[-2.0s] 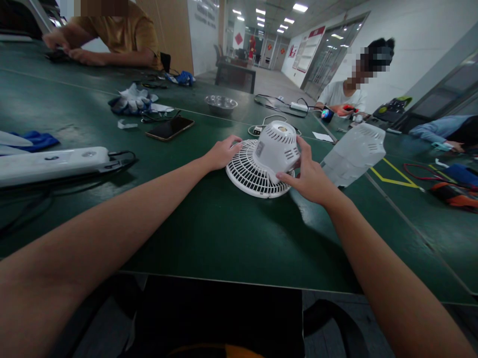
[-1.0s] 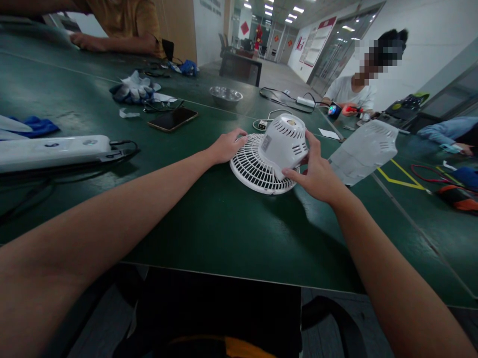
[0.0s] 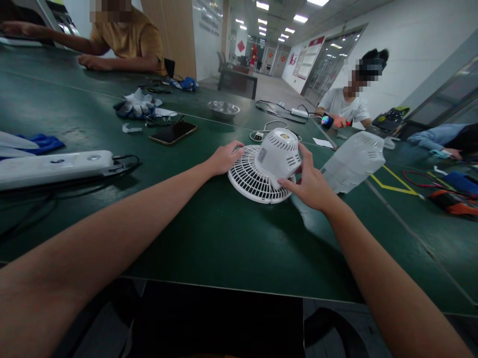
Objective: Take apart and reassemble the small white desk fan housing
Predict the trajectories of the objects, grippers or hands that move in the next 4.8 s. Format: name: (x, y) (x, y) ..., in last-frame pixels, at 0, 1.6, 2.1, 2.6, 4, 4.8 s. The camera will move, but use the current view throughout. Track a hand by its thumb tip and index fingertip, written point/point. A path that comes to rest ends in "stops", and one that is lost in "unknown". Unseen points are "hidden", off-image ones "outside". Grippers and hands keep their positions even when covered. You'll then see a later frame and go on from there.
round white fan grille: (261, 175) (274, 150) (280, 161) (266, 158) (265, 155) (264, 155)
white domed motor cover: (279, 154) hidden (320, 153) (309, 165) hidden hidden
white plastic fan base: (353, 163) (353, 163) (353, 163) (352, 161) (344, 137) (357, 152)
left hand: (244, 150)/(245, 147) (247, 133)/(250, 136) (256, 144)/(251, 148) (248, 146)/(242, 149) (244, 145)/(240, 148) (243, 145)/(239, 148)

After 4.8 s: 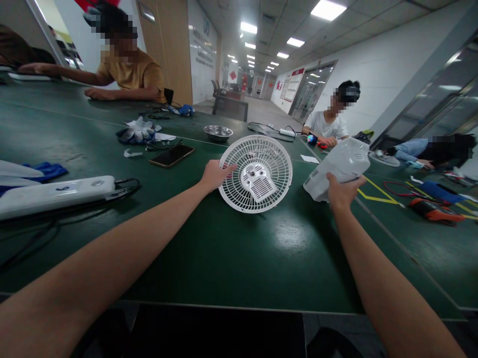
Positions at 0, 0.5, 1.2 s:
white plastic fan base: (337, 168) (335, 168) (322, 179)
right hand: (327, 174)/(356, 172) (333, 169)/(360, 164) (321, 166)/(348, 155)

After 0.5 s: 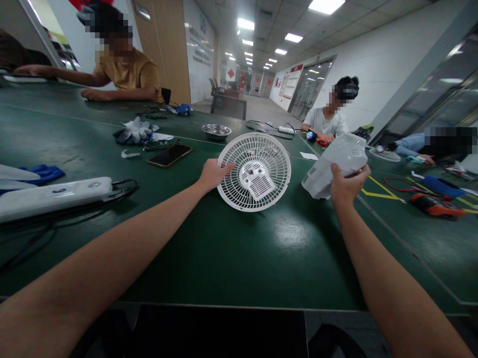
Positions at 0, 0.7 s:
white plastic fan base: (335, 165) (322, 175)
right hand: (333, 165)/(360, 160) (320, 163)/(347, 151)

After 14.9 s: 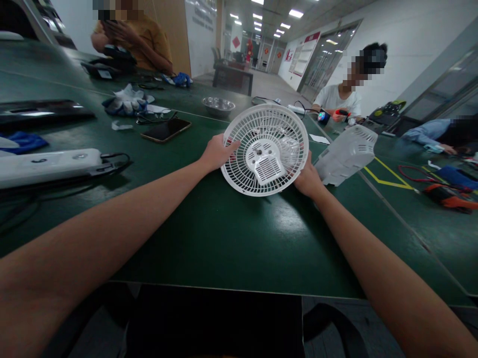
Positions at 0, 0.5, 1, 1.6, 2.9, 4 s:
round white fan grille: (264, 151) (263, 152) (265, 154) (268, 156) (275, 153) (270, 153)
white domed motor cover: (291, 153) (291, 153) (306, 151) (324, 117) (275, 149) (306, 147)
left hand: (239, 142)/(238, 143) (239, 143)/(238, 143) (241, 141)/(239, 146) (243, 143)/(243, 146) (252, 144)/(248, 148) (246, 147)/(244, 148)
right hand: (279, 169)/(294, 143) (281, 165)/(300, 144) (319, 147)/(317, 146) (312, 150)/(362, 115) (277, 167)/(290, 127) (306, 154)/(331, 141)

